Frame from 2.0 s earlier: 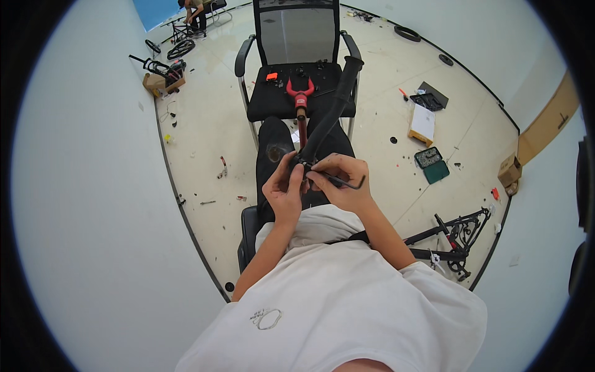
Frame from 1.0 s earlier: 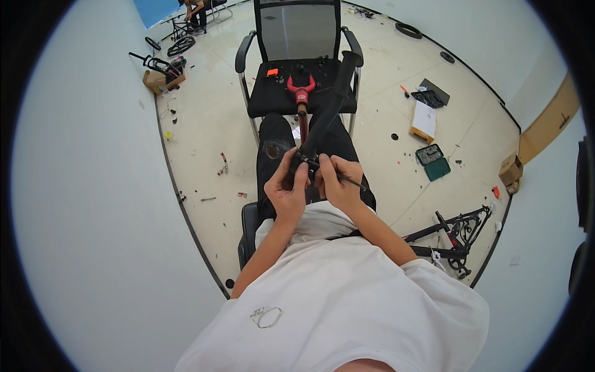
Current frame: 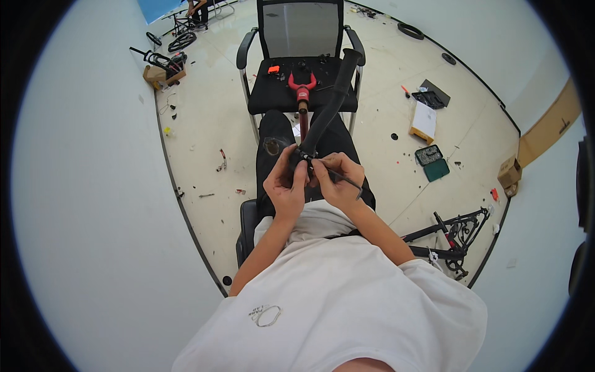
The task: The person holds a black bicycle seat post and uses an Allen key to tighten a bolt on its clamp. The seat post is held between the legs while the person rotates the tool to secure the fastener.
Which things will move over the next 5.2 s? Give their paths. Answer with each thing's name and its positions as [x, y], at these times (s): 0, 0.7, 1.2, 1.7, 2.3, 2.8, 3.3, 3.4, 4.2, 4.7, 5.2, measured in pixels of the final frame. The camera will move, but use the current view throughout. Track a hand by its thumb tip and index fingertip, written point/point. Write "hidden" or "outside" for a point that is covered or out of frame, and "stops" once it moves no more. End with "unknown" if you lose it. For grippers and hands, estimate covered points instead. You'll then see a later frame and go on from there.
black bicycle handlebar with stem clamp: [308, 147] [301, 143] [295, 141] [305, 144] [291, 144] [297, 141] [294, 140] [292, 142] [299, 144] stops
L-shaped Allen key: [338, 176] [341, 169] [330, 177] [333, 187] [327, 178] [329, 177] [324, 172] [323, 175] [325, 182] [323, 193] [333, 169]
left hand: [302, 163]/[295, 145] [283, 159]/[287, 142] [278, 158]/[281, 141] [297, 162]/[289, 143] [286, 164]/[278, 140] [297, 164]/[283, 141] [292, 160]/[280, 140] [292, 160]/[280, 141] [289, 172]/[283, 142] [284, 165]/[285, 143] [291, 166]/[286, 145]
right hand: [314, 162]/[320, 166] [312, 161]/[319, 168] [303, 173]/[311, 176] [306, 173]/[312, 166] [303, 171]/[305, 174] [306, 169]/[310, 174] [307, 177]/[307, 172] [308, 181]/[307, 174] [303, 172]/[311, 173] [302, 176]/[314, 180] [313, 153]/[311, 180]

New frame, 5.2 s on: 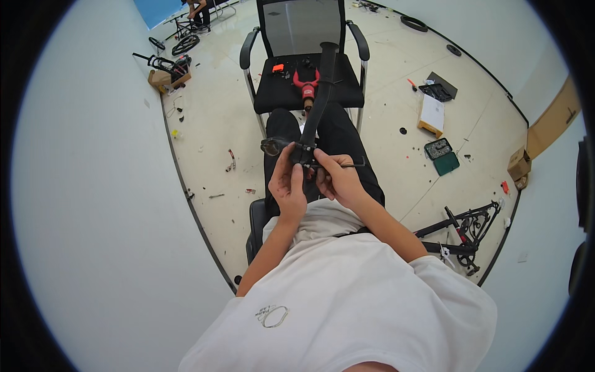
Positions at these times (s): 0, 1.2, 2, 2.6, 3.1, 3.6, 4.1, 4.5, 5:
black bicycle handlebar with stem clamp: [307, 142] [295, 139] [299, 136] [303, 133] [295, 139] [293, 140] [284, 138] [291, 136] [292, 116]
L-shaped Allen key: [340, 166] [331, 158] [338, 159] [345, 149] [344, 164] [339, 162] [331, 153] [334, 149] [345, 126]
left hand: [297, 165]/[292, 143] [297, 156]/[283, 141] [287, 154]/[283, 134] [300, 155]/[285, 141] [305, 165]/[292, 145] [301, 161]/[293, 149] [292, 159]/[285, 145] [299, 162]/[290, 148] [307, 142]/[294, 130]
right hand: [320, 151]/[318, 177] [313, 162]/[309, 158] [315, 161]/[317, 161] [329, 142]/[335, 158] [321, 154]/[323, 177] [317, 158]/[316, 172] [317, 159]/[311, 154] [323, 150]/[324, 157] [337, 123]/[330, 129]

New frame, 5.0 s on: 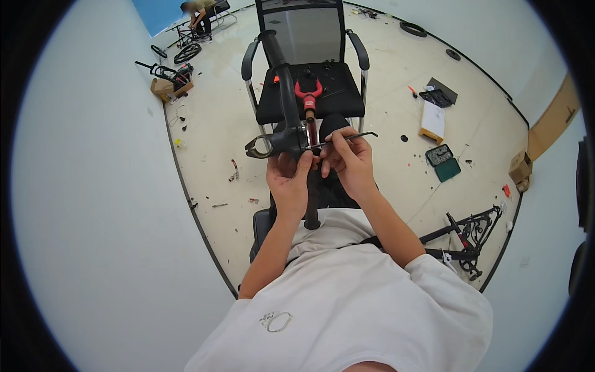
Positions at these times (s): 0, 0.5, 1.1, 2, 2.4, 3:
black bicycle handlebar with stem clamp: [293, 129] [296, 144] [304, 152] [294, 152] stops
L-shaped Allen key: [345, 139] [347, 170] [354, 175] [347, 168] [349, 162] [343, 160]
left hand: [308, 155]/[295, 143] [304, 171]/[295, 155] [321, 179]/[304, 165] [314, 177]/[300, 163] [302, 178]/[300, 160] [298, 175]/[300, 162]
right hand: [337, 136]/[330, 142] [327, 168]/[321, 164] [331, 159]/[329, 184] [327, 170]/[334, 174] [330, 166]/[333, 164] [328, 166]/[324, 159]

